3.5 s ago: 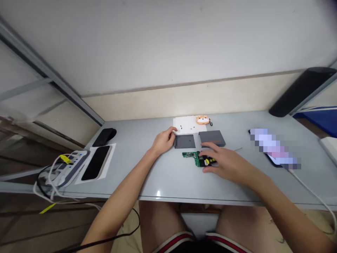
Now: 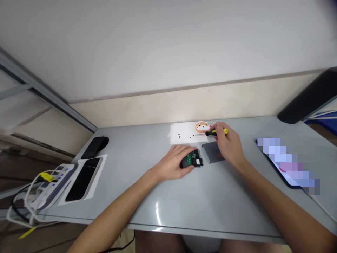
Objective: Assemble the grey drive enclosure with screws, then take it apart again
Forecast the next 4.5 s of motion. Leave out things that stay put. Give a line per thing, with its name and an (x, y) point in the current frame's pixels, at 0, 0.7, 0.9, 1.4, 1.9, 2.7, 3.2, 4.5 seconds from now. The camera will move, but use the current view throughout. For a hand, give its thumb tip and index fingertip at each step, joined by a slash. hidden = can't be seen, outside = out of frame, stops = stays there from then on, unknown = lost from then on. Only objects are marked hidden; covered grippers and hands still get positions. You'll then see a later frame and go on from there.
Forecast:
small black screw: (193, 135) (183, 143) (183, 144) (184, 144) (184, 144) (184, 144) (184, 144) (185, 147)
left hand: (193, 166)/(197, 151) (183, 146)/(184, 143) (182, 145)/(184, 146) (181, 145)/(184, 146) (182, 146)/(185, 145) (182, 146)/(184, 147) stops
right hand: (215, 122)/(209, 131) (218, 118)/(208, 133) (215, 119)/(207, 134) (219, 116)/(211, 133) (219, 116)/(211, 133) (221, 116)/(210, 133) (221, 116)/(210, 133) (215, 117)/(209, 134)

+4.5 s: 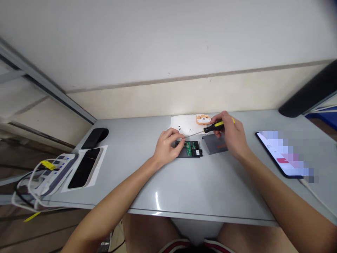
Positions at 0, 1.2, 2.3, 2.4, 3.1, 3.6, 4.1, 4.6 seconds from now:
black and yellow screwdriver: (211, 128) (210, 131) (207, 131) (207, 131) (200, 126) (206, 126) stops
small black screw: (185, 138) (198, 144) hidden hidden hidden hidden hidden hidden
left hand: (183, 139)/(184, 139) (195, 153)/(195, 145) (196, 156)/(195, 144) (196, 157)/(195, 146) (196, 156)/(192, 151) stops
right hand: (217, 107)/(210, 125) (207, 120)/(208, 128) (202, 123)/(207, 129) (201, 123)/(208, 130) (204, 110)/(193, 123) (213, 105)/(202, 117) (214, 104)/(202, 116) (214, 106)/(201, 119)

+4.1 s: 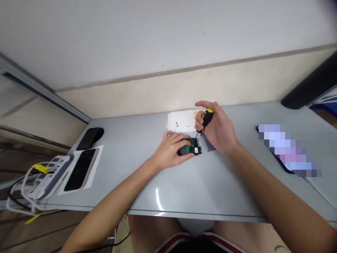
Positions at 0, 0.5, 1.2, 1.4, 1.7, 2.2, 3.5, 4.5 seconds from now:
black and yellow screwdriver: (204, 122) (204, 123) (203, 127) (204, 124) (203, 127) (205, 127) (203, 123) (209, 114)
right hand: (212, 97)/(200, 111) (212, 100)/(198, 115) (204, 108)/(206, 119) (214, 99)/(205, 115) (204, 109)/(209, 117) (204, 107)/(210, 120) (207, 101)/(199, 111) (217, 95)/(210, 110)

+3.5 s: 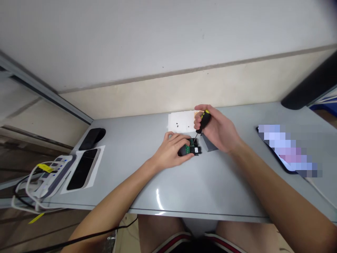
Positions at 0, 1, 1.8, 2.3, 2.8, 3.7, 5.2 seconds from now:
black and yellow screwdriver: (202, 124) (208, 114) (213, 114) (204, 118) (203, 118) (195, 121) (190, 124)
small black screw: (189, 126) (189, 126) (191, 124) (181, 132) (180, 132) (177, 141) hidden
left hand: (193, 153)/(188, 149) (196, 152)/(194, 148) (179, 134)/(183, 135) (180, 133)/(180, 135) (179, 134)/(181, 135) (171, 136)/(178, 139) (174, 139)/(180, 142)
right hand: (206, 102)/(199, 112) (216, 96)/(210, 110) (226, 96)/(217, 110) (213, 98)/(205, 114) (211, 98)/(206, 113) (198, 109)/(197, 111) (186, 100)/(184, 110)

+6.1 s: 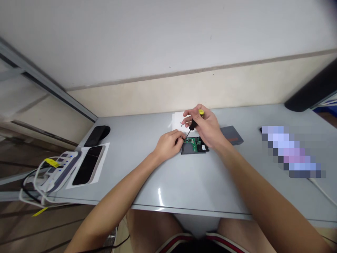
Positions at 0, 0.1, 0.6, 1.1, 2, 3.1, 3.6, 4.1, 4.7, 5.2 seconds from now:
right hand: (192, 107)/(195, 118) (191, 106)/(199, 119) (193, 107)/(198, 116) (191, 107)/(196, 115) (206, 93)/(194, 109) (204, 94)/(195, 112) (191, 105)/(197, 115) (196, 106)/(200, 120) (207, 94)/(196, 112) (200, 96)/(197, 116)

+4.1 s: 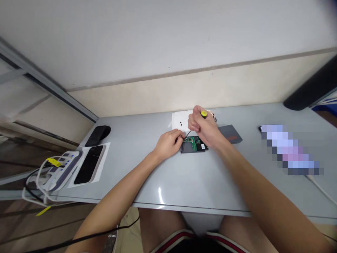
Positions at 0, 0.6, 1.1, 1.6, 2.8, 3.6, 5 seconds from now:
black and yellow screwdriver: (198, 122) (195, 119) (194, 118) (194, 118) (194, 121) (191, 121) (190, 125)
right hand: (194, 105)/(199, 119) (205, 94)/(195, 111) (199, 96)/(196, 115) (199, 96)/(195, 115) (189, 106)/(196, 116) (192, 103)/(192, 112) (183, 115)/(190, 119)

